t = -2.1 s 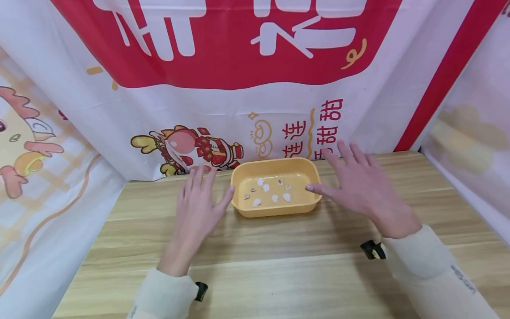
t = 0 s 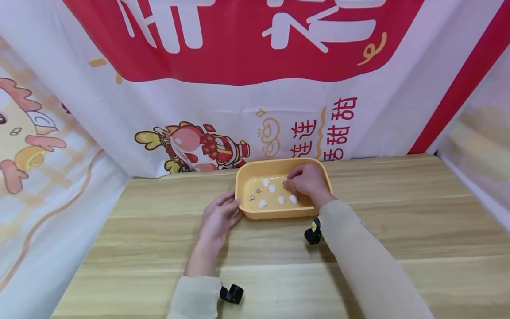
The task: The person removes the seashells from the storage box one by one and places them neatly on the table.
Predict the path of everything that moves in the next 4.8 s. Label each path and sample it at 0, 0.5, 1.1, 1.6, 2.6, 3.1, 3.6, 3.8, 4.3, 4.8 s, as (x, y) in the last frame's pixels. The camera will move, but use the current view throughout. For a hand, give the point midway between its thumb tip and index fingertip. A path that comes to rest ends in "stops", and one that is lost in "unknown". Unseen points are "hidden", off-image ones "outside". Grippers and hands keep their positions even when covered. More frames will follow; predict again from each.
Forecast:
small white seashell with dark opening: hidden hidden hidden hidden hidden hidden (283, 182) (282, 178) (280, 167) (287, 172)
right hand: (282, 182) (283, 184) (282, 184) (282, 185) (281, 185) (279, 183) (278, 179) (277, 177) (273, 165) (281, 168)

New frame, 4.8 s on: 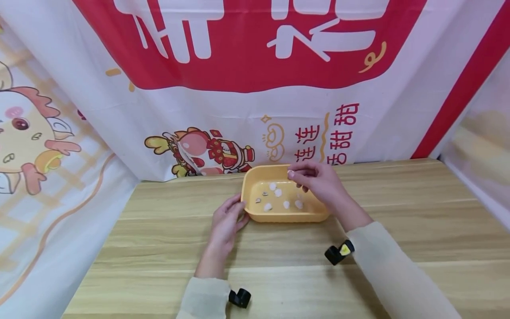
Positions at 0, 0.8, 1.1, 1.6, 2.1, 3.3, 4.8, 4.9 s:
small white seashell with dark opening: (291, 175) (286, 228) (279, 230) (271, 228) (269, 234) (269, 235) stops
right hand: (285, 171) (281, 227) (273, 228) (266, 227) (263, 233) (264, 234) (280, 217) (285, 212)

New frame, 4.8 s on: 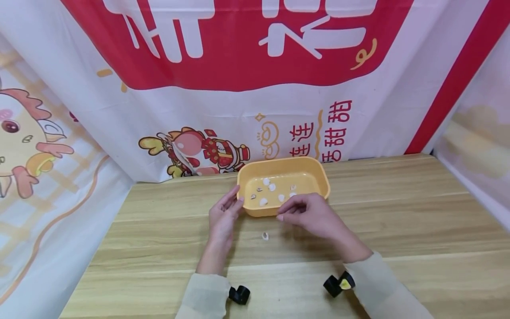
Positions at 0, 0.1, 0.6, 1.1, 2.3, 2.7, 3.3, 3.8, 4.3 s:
right hand: (275, 215) (280, 209) (298, 194) (291, 189) (288, 187) stops

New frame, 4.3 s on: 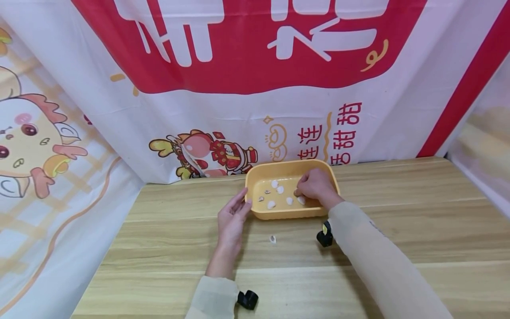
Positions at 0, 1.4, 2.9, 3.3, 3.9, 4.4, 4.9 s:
small pale pinkish seashell: hidden (294, 188) (309, 181) (315, 191) (312, 213) (309, 228) (303, 232)
right hand: (293, 191) (289, 190) (303, 179) (308, 189) (306, 211) (303, 226) (298, 231)

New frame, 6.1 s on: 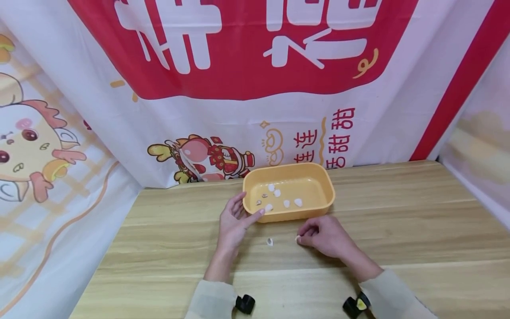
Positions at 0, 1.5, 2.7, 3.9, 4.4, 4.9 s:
right hand: (294, 237) (295, 234) (312, 213) (294, 192) (294, 198) (292, 201)

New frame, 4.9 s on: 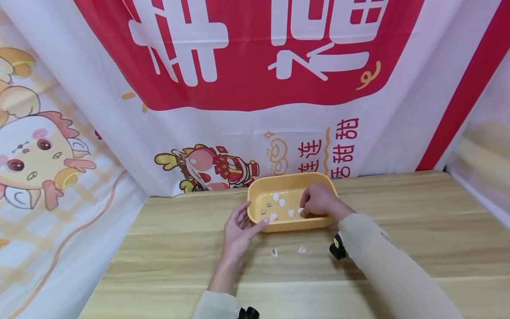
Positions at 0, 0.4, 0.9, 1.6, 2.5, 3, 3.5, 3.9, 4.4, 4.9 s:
larger white seashell: (302, 211) (301, 210) (301, 210) (297, 211) (293, 195) (293, 192) (294, 188) (302, 193) (306, 207) (313, 213)
right hand: (296, 210) (297, 210) (297, 211) (294, 211) (290, 196) (291, 192) (292, 187) (300, 194) (305, 206) (311, 211)

